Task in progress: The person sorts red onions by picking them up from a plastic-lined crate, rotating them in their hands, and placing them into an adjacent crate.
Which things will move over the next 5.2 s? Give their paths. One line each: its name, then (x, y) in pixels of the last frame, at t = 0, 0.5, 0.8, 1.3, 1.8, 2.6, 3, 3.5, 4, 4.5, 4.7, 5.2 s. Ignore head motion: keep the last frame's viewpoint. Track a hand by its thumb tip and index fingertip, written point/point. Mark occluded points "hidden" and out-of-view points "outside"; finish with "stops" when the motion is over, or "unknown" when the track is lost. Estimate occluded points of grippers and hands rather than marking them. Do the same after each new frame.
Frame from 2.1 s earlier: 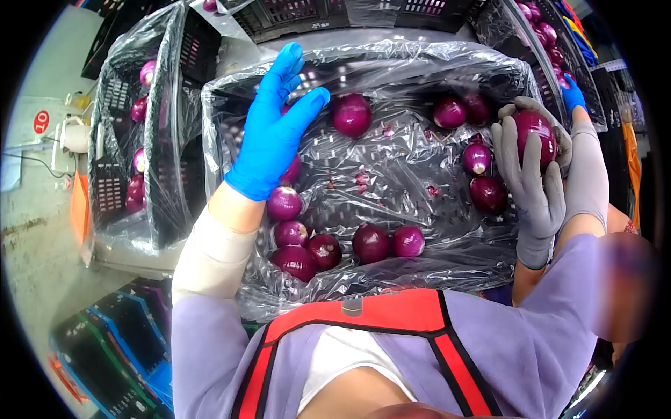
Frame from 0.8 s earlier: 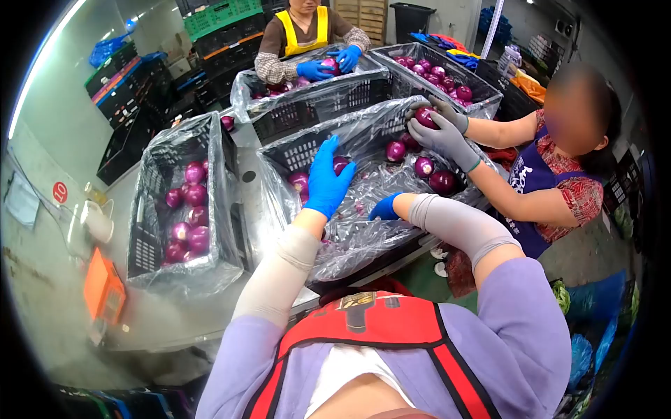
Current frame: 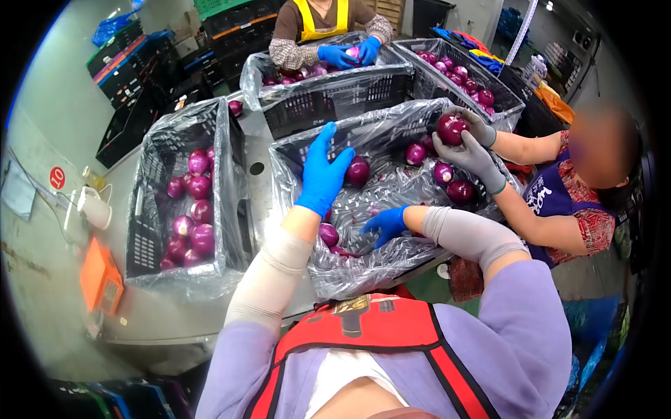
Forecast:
dark red onion: hidden hidden (355, 146) (354, 155) (347, 153) (338, 155) (184, 143) (181, 200) (193, 189) (219, 167) stops
purple onion with white root end: (356, 171) (356, 171) (356, 171) (356, 171) (356, 171) (356, 171) (356, 171) (356, 171) (359, 163) (357, 165) (349, 152) (348, 158)
left hand: (351, 154)/(331, 126) (355, 170)/(337, 143) (336, 151)/(316, 131) (373, 183)/(337, 128) (359, 172)/(332, 131) (353, 174)/(324, 131) (202, 142)/(177, 137) (194, 203)/(171, 189) (197, 151)/(173, 140) (323, 162)/(309, 126) (342, 173)/(329, 131) (344, 178)/(333, 134)
right hand: (377, 243)/(363, 231) (378, 243)/(370, 232) (367, 140)/(353, 123) (377, 136)/(347, 142) (367, 146)/(345, 146) (368, 153)/(331, 174) (348, 169)/(332, 181) (334, 238)/(325, 220) (352, 172)/(369, 151) (353, 180)/(361, 144) (349, 175)/(358, 126) (348, 184)/(356, 134)

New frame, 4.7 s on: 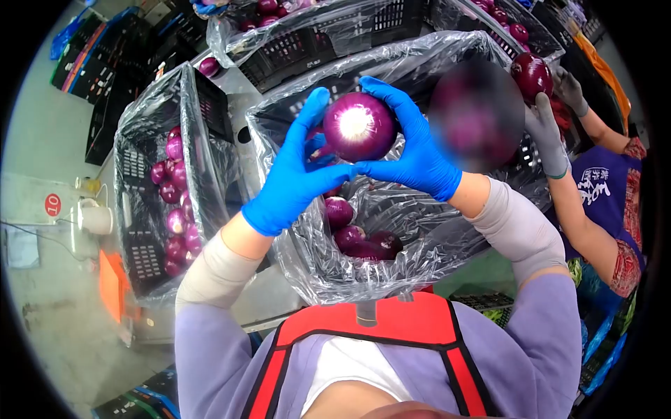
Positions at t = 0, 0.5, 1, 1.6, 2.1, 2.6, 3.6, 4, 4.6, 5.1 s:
purple onion with white root end: (359, 128) (357, 138) (352, 143) (354, 142) (352, 143) (332, 134) (343, 133) (342, 142) (340, 147) (335, 147)
left hand: (350, 169)/(322, 96) (353, 176)/(328, 101) (347, 164)/(327, 110) (361, 194)/(310, 88) (301, 122)/(348, 120) (337, 161)/(307, 97) (342, 169)/(315, 99) (350, 179)/(313, 107) (333, 161)/(321, 108) (332, 154)/(321, 108)
right hand: (361, 168)/(370, 86) (361, 180)/(367, 102) (355, 182)/(343, 113) (364, 160)/(357, 111) (349, 190)/(370, 97) (353, 178)/(366, 99) (356, 178)/(359, 96) (356, 184)/(353, 105) (351, 188)/(352, 110) (351, 188)/(350, 114)

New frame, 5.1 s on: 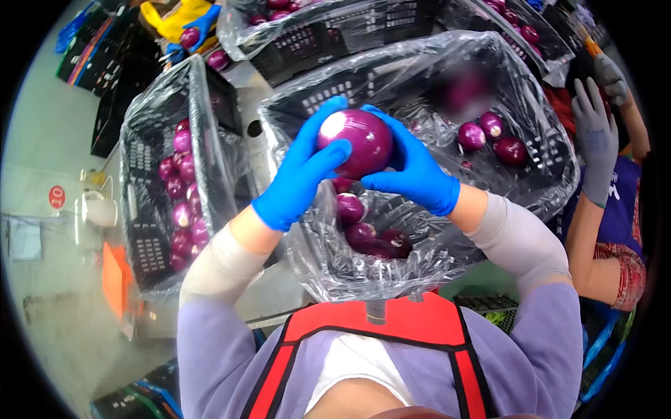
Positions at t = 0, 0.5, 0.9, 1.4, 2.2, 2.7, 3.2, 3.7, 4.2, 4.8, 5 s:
purple onion with white root end: (354, 142) (153, 137) (168, 171) hidden hidden hidden hidden hidden hidden hidden hidden
red onion with pale stem tip: (349, 208) (349, 208) (349, 208) (345, 206) (348, 200) (383, 101) (364, 129) (361, 129) (370, 112) (345, 124) (347, 126)
left hand: (351, 149)/(339, 102) (154, 130)/(139, 136) (192, 155)/(177, 146) (185, 145)/(170, 133) (350, 173)/(345, 120) (355, 166)/(320, 90) (372, 171)/(339, 93) (357, 150)/(338, 92) (325, 114)/(350, 114) (339, 139)/(339, 102) (345, 151)/(336, 101)
right hand: (368, 184)/(368, 110) (359, 204)/(346, 166) (356, 232)/(340, 193) (344, 225)/(341, 191) (352, 221)/(338, 183) (416, 79)/(378, 86) (393, 112)/(356, 112) (384, 120)/(360, 118) (376, 136)/(389, 84) (364, 154)/(385, 75) (360, 156)/(372, 85)

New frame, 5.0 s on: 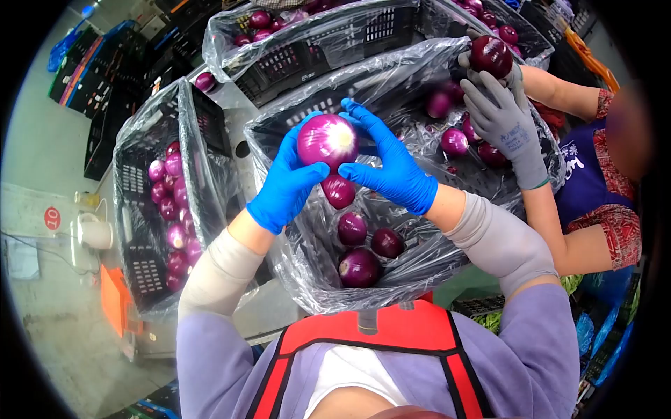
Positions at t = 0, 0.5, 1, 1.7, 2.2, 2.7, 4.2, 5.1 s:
red onion with pale stem tip: (327, 144) (327, 146) (333, 137) (345, 128) (371, 107) (360, 113) (401, 80) (404, 78)
glossy magenta onion: (338, 191) (338, 191) (338, 191) (338, 191) (338, 191) (350, 193) (364, 106) (371, 110)
left hand: (326, 168)/(316, 120) (346, 181)/(309, 115) (328, 161)/(301, 110) (330, 157)/(301, 106) (348, 189)/(340, 167) (332, 204)/(341, 174) (365, 169)/(322, 94) (361, 168)/(331, 103)
right hand: (341, 171)/(349, 102) (356, 142)/(344, 120) (359, 163)/(347, 115) (361, 121)/(344, 113) (391, 98)/(371, 95) (380, 105)/(363, 102) (436, 75)/(391, 69) (445, 75)/(395, 65)

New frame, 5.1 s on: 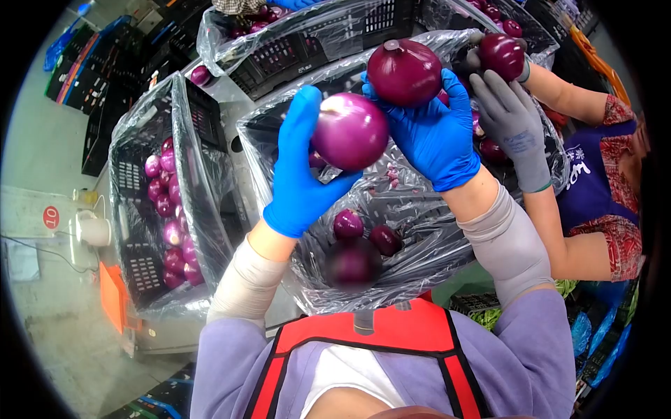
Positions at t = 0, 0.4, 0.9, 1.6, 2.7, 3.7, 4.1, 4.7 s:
red onion with pale stem tip: (404, 73) (403, 77) (387, 95) (382, 100) (380, 101) (382, 94) (389, 82) (388, 89)
glossy magenta onion: (349, 132) (330, 130) (309, 123) (304, 116) (304, 121) (298, 118) (303, 124) (318, 130)
left hand: (356, 168)/(323, 100) (338, 162)/(304, 90) (306, 133)/(299, 101) (258, 110)/(312, 101) (268, 113)/(308, 101) (251, 110)/(316, 103) (261, 105)/(305, 102) (275, 106)/(309, 105)
right hand: (448, 71)/(394, 59) (444, 74)/(386, 65) (427, 85)/(373, 84) (424, 86)/(370, 86) (417, 86)/(367, 89) (418, 82)/(374, 86) (430, 67)/(369, 72) (414, 77)/(384, 71)

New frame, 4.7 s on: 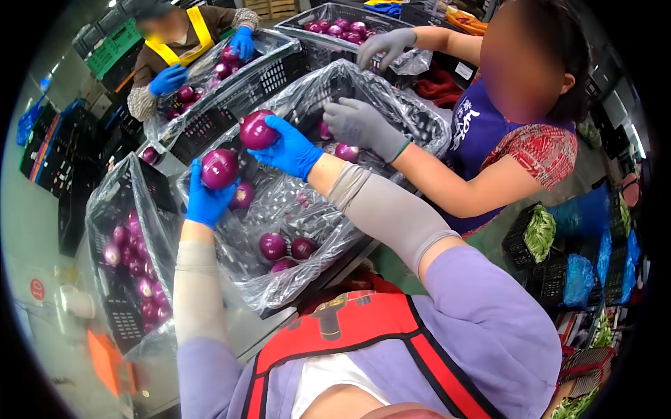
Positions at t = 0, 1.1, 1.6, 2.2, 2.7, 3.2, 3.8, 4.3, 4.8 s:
red onion with pale stem tip: (260, 130) (372, 26) (354, 33) hidden hidden hidden hidden hidden hidden
glossy magenta onion: (219, 169) (205, 179) (216, 170) (259, 159) (278, 155) (276, 166) (284, 170) stops
left hand: (194, 161)/(218, 158) (197, 181)/(200, 180) (234, 177)/(199, 160) (276, 176)/(241, 135) (275, 185)/(233, 136) (269, 173)/(262, 146) (272, 170)/(270, 154) (272, 170)/(277, 161) (275, 170)/(276, 150)
right hand: (270, 116)/(258, 120) (340, 109)/(323, 96) (357, 84)/(324, 85) (264, 134)/(247, 108) (282, 167)/(281, 122) (273, 186)/(274, 136) (277, 192)/(289, 138) (279, 189)/(286, 140) (279, 188)/(280, 141)

